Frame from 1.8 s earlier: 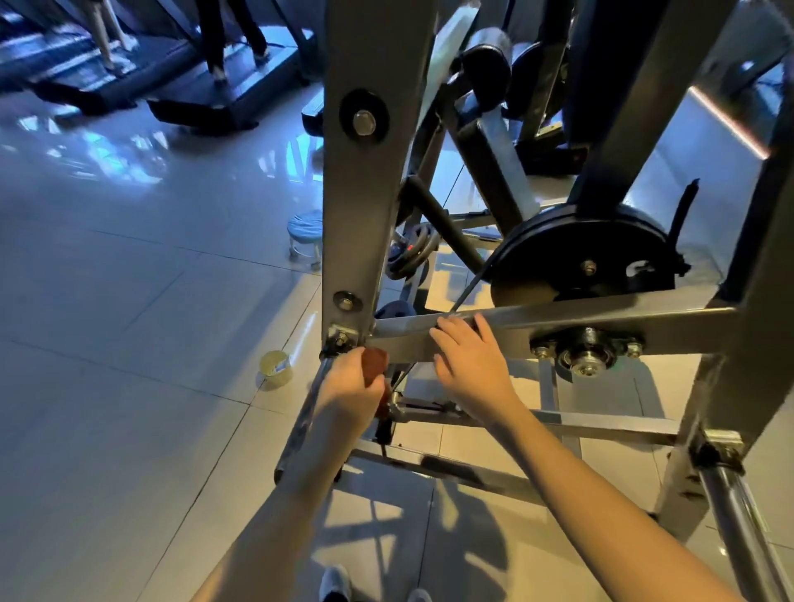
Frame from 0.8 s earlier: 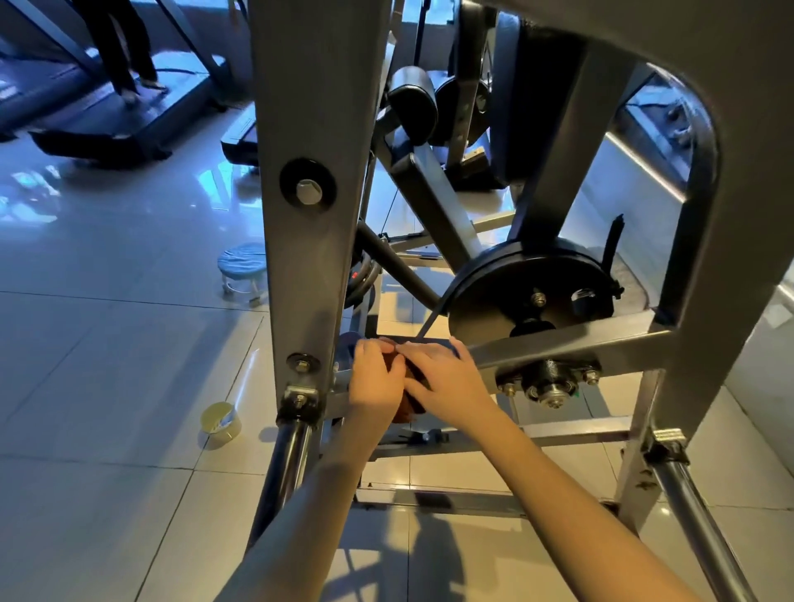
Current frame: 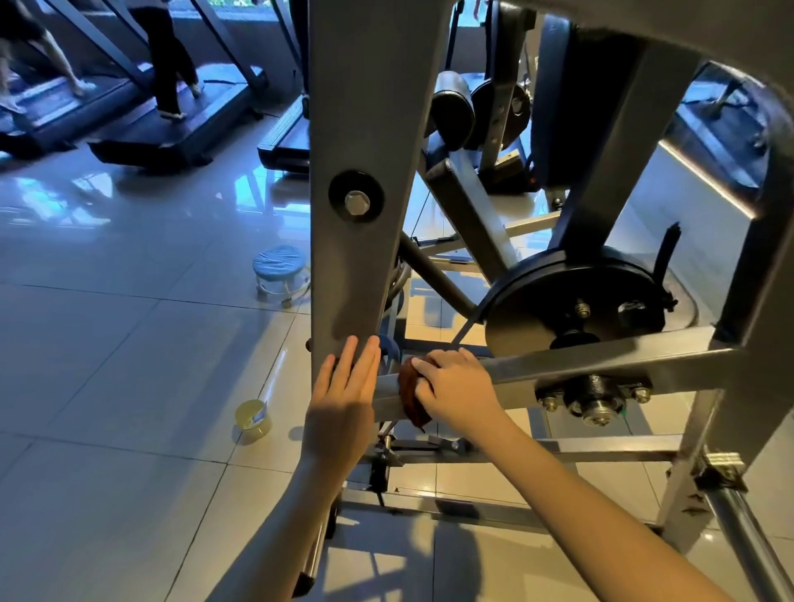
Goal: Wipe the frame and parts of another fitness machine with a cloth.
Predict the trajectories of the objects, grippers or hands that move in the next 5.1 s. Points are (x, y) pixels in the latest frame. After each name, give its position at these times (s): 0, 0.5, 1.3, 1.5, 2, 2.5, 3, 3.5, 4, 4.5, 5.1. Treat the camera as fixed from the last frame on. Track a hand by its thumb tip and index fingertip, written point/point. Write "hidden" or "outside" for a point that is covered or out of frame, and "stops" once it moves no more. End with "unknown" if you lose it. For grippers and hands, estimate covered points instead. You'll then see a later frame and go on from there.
dark red cloth: (416, 391) (426, 383) (417, 380) (426, 384) (427, 385) (460, 373) (482, 379) (523, 368) (558, 353) (586, 347) (646, 340)
left hand: (362, 379)/(370, 347) (361, 386)/(365, 347) (368, 390)/(364, 351) (367, 398)/(363, 354) (369, 384)/(364, 359) (384, 384)/(379, 361) (414, 418)/(420, 387) (430, 430)/(436, 388) (440, 434)/(452, 390) (511, 395)/(505, 349) (517, 399)/(506, 353)
right hand: (414, 377)/(414, 352) (419, 380)/(429, 365) (410, 401)/(416, 373) (420, 369)/(432, 362) (420, 380)/(430, 370) (446, 395)/(450, 368) (473, 388)/(476, 366) (511, 382)/(515, 358) (547, 370)/(561, 354) (568, 359)/(582, 353) (633, 344)/(646, 345)

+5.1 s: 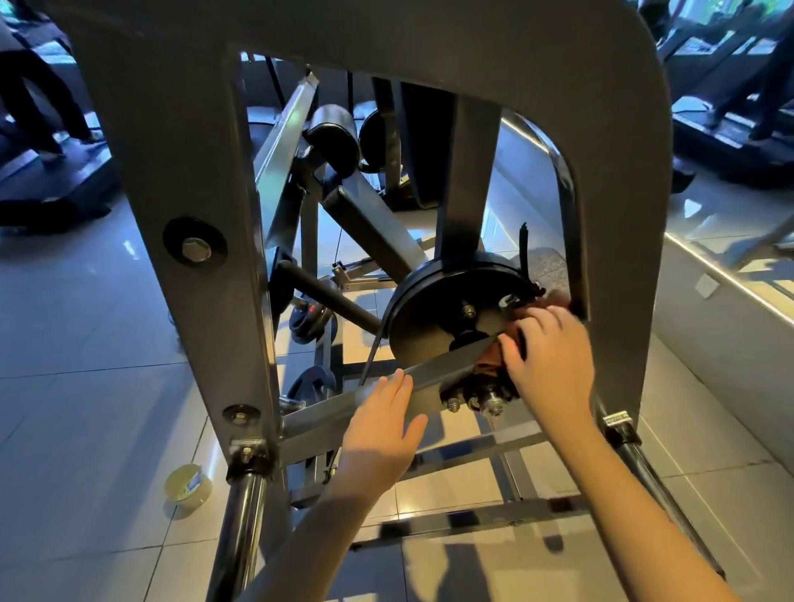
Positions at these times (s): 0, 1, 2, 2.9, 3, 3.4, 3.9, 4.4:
dark red cloth: (521, 329) (522, 319) (532, 320) (505, 328) (473, 335) (424, 359) (363, 408) (338, 417)
left hand: (421, 407)/(407, 364) (430, 401)/(413, 357) (417, 409)/(404, 367) (393, 420)/(380, 381) (391, 419)/(377, 380) (377, 428)/(367, 388) (299, 440)/(294, 402) (267, 432)/(268, 399)
right hand: (511, 335)/(523, 333) (482, 358)/(495, 335) (507, 346)/(514, 326) (471, 363)/(482, 340) (438, 384)/(443, 358) (411, 399)/(407, 363) (364, 417)/(365, 382) (352, 442)/(344, 405)

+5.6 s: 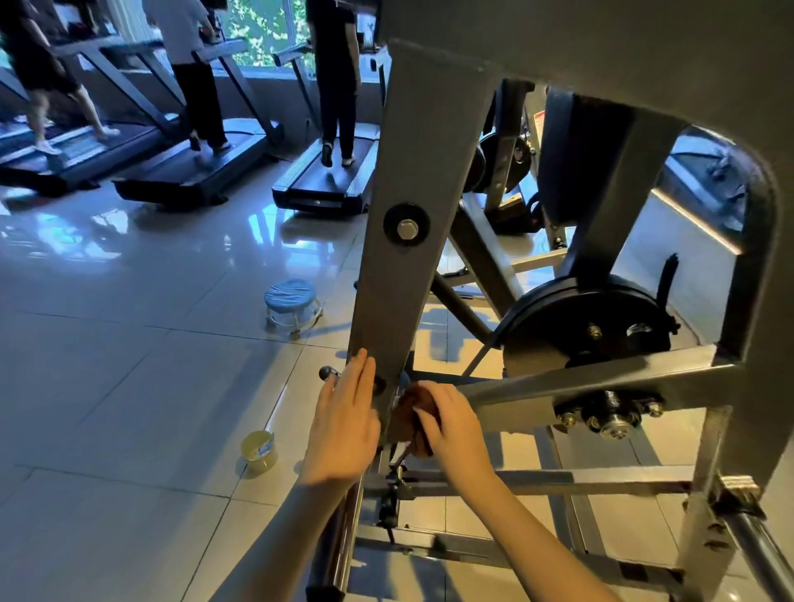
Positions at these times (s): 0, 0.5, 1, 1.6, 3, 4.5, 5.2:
dark red cloth: (413, 415) (406, 328) (423, 314) (410, 332) (399, 331) outside (757, 585)
left hand: (374, 423)/(369, 367) (373, 378)/(364, 326) (355, 351)/(358, 314) (355, 353)/(354, 315) (352, 356)/(354, 318) (774, 583)/(777, 542) (753, 508)/(754, 491)
right hand: (417, 404)/(415, 383) (398, 344)/(402, 312) (400, 342)/(381, 310) (404, 360)/(376, 316) (367, 328)/(377, 300) outside (751, 562)/(773, 537)

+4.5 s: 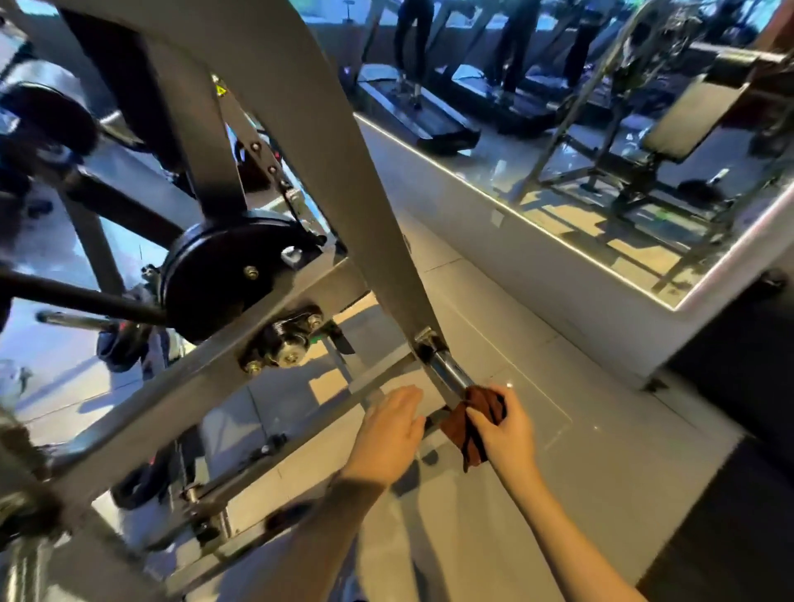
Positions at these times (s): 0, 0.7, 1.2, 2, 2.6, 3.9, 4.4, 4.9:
dark red cloth: (473, 422) (453, 396) (460, 402) (452, 390) (448, 383) (447, 382) (449, 379) (482, 414)
left hand: (422, 404)/(422, 373) (429, 350)/(431, 337) (418, 367)/(420, 338) (420, 368)/(422, 334) (423, 365)/(421, 332) (420, 362)/(422, 332) (422, 362)/(423, 331) (436, 363)/(427, 337)
right hand: (468, 408)/(477, 387) (447, 384)/(455, 358) (455, 391)/(475, 379) (441, 383)/(464, 370) (437, 382)/(459, 369) (436, 385)/(461, 365) (443, 381)/(463, 363) (480, 406)/(489, 391)

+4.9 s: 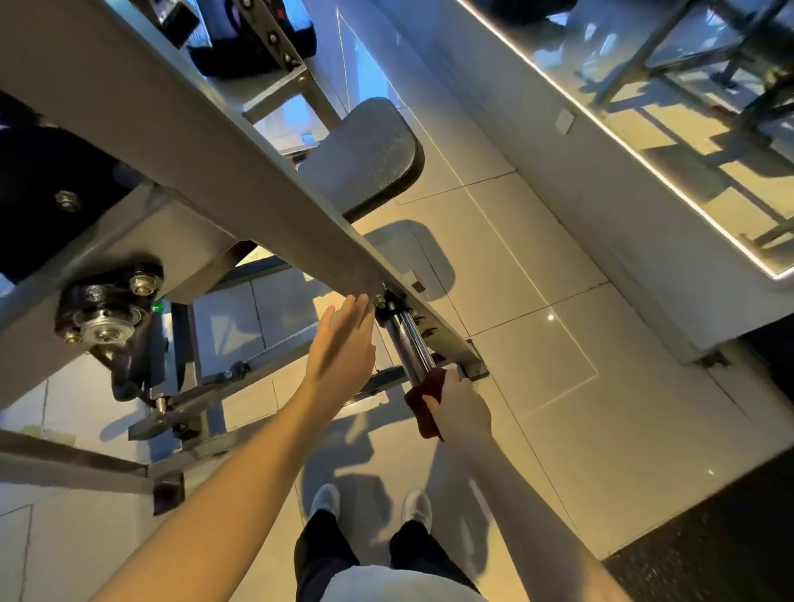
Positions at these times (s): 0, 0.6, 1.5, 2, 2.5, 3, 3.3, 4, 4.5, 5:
dark red cloth: (428, 401) (353, 413) outside outside outside outside hidden hidden hidden hidden
left hand: (369, 337)/(367, 299) (250, 421)/(257, 386) outside outside outside outside outside outside outside outside
right hand: (426, 392)/(447, 373) (335, 397)/(347, 380) outside outside outside outside unknown

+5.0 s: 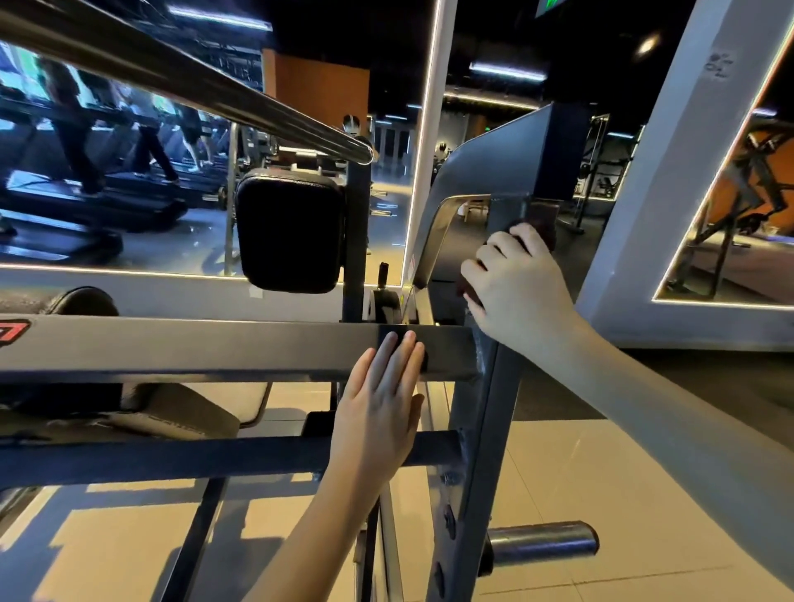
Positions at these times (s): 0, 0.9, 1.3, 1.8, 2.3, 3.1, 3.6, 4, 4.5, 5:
dark red cloth: (511, 254) (500, 338) (512, 342) (491, 409) (487, 416) (482, 474) (471, 524) (467, 541) (469, 550) (463, 568)
left hand: (415, 400)/(412, 346) (421, 390)/(412, 343) (419, 388)/(411, 344) (408, 421)/(404, 368) (391, 464)/(378, 427) (386, 490)/(376, 441) (394, 517)/(380, 465) (406, 560)/(386, 509) (419, 599)/(403, 559) (464, 575)/(451, 560)
right hand: (478, 287)/(488, 268) (484, 355)/(474, 331) (473, 362)/(466, 334) (462, 442)/(452, 417) (451, 447)/(447, 417) (468, 511)/(453, 481) (490, 590)/(449, 554) (487, 601)/(448, 567) (476, 586)/(453, 556) outside/(459, 563)

